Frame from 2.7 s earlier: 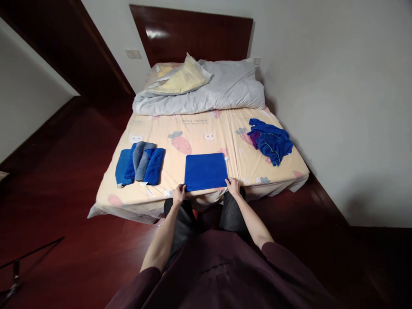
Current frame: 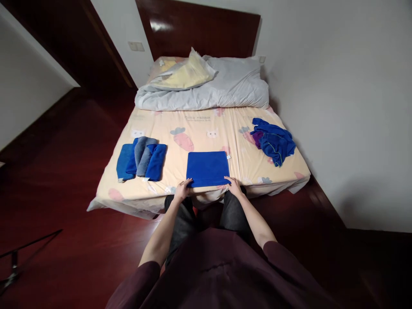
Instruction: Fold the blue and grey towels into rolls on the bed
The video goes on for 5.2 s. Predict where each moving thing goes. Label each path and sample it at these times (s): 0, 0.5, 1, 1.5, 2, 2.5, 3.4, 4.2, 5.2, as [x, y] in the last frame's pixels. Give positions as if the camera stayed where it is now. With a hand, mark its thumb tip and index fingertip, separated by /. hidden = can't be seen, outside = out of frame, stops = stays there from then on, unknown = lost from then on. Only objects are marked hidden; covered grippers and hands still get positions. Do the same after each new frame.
left hand: [187, 189]/[194, 180] [188, 182]/[191, 179] [188, 186]/[188, 186] [188, 183]/[186, 186] [187, 185]/[184, 189] [187, 186]/[186, 188] [194, 192]/[196, 181] [188, 184]/[190, 180] [187, 180]/[186, 179]
right hand: [229, 184]/[223, 177] [228, 181]/[224, 177] [227, 183]/[226, 181] [226, 178]/[227, 179] [227, 179]/[229, 183] [226, 178]/[227, 181] [223, 187]/[220, 179] [223, 179]/[222, 177] [225, 177]/[228, 180]

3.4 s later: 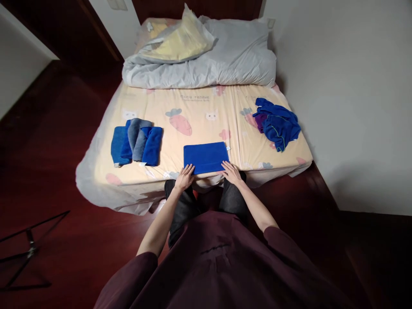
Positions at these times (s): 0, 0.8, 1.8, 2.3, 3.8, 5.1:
blue towel with white tag: [206, 158] [206, 158] [206, 160] [206, 160] [206, 159] [205, 167]
left hand: [193, 176]/[195, 166] [187, 169]/[189, 164] [186, 164]/[185, 164] [186, 165]/[185, 164] [190, 172]/[192, 162] [184, 167]/[183, 165]
right hand: [223, 172]/[220, 164] [223, 164]/[222, 162] [225, 162]/[228, 165] [225, 162]/[228, 166] [223, 168]/[220, 160] [224, 161]/[226, 163]

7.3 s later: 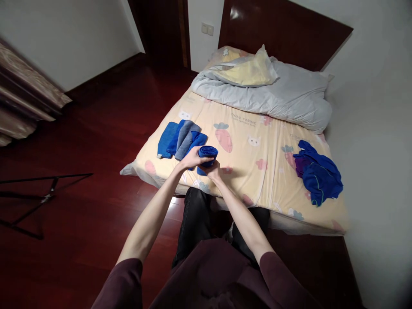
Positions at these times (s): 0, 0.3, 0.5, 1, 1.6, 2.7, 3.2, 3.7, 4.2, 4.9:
blue towel with green trim: [316, 184] [316, 184] [316, 184] [316, 184] [316, 184] [317, 181] [285, 193] [275, 223] [270, 233] [236, 225]
left hand: [215, 160]/[211, 156] [213, 162]/[209, 155] [212, 161]/[208, 155] [205, 157]/[184, 134] [212, 159]/[207, 146] [207, 155]/[213, 146] [240, 211]/[250, 204] [251, 235]/[243, 233] [216, 205]/[208, 202] [176, 179]/[157, 184]
right hand: [196, 162]/[203, 158] [197, 163]/[203, 156] [197, 163]/[203, 157] [201, 167]/[221, 152] [206, 181]/[219, 164] [310, 191]/[310, 186] [256, 204]/[249, 202] [272, 243]/[263, 239] [357, 245]/[344, 236] [297, 272]/[295, 262]

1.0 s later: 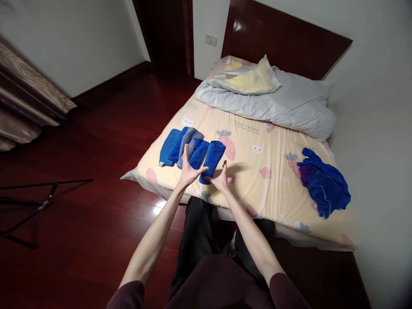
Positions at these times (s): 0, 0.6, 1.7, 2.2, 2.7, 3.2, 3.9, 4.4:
blue towel with green trim: [324, 193] [324, 193] [323, 192] [292, 205] [284, 240] [280, 255] [245, 248] [247, 229]
left hand: [209, 168]/[188, 143] [216, 169]/[211, 155] [210, 163]/[216, 154] [244, 225]/[255, 217] [257, 253]/[249, 250] [221, 221]/[212, 217] [181, 198]/[161, 202] [179, 180]/[172, 167]
right hand: [204, 176]/[225, 160] [209, 191]/[222, 173] [317, 202]/[316, 197] [261, 217]/[254, 214] [281, 265]/[271, 260] [380, 274]/[363, 261] [311, 302]/[307, 288] [346, 254]/[336, 249]

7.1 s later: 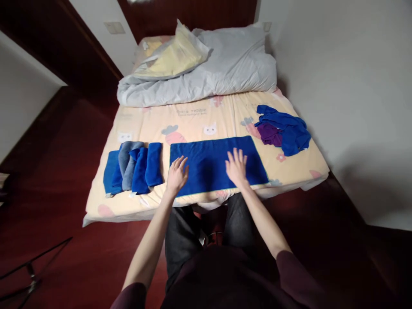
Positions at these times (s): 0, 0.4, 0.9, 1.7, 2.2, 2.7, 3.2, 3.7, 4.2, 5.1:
left hand: [187, 168]/[188, 159] [203, 179]/[204, 169] [202, 178]/[204, 168] [220, 173]/[217, 164] [204, 175]/[202, 166] [186, 176]/[181, 168] [222, 163]/[221, 155] [184, 167]/[181, 160] stops
right hand: [227, 162]/[228, 153] [204, 175]/[204, 166] [225, 171]/[225, 163] [251, 169]/[253, 160] [251, 169]/[253, 161] [251, 169]/[253, 160] [251, 170]/[253, 160] [251, 169]/[253, 161] [234, 166]/[235, 158] [248, 153]/[251, 147]

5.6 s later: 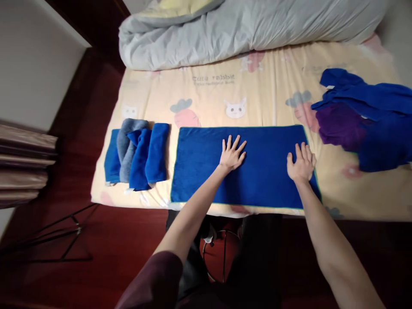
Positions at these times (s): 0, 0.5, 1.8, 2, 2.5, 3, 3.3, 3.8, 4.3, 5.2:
left hand: [245, 153]/[246, 141] [192, 137]/[188, 128] [196, 144]/[191, 134] [193, 180]/[190, 166] [186, 184]/[183, 170] [187, 249]/[193, 239] [189, 240]/[195, 235] [214, 198]/[221, 195] [238, 132]/[241, 129] [247, 120]/[243, 117]
right hand: [291, 155]/[296, 144] [292, 155]/[297, 144] [285, 144]/[292, 130] [289, 182]/[292, 166] [297, 185]/[301, 171] [239, 241]/[240, 233] [233, 228]/[236, 215] [238, 200]/[237, 204] [239, 206]/[235, 204] [242, 208]/[237, 206]

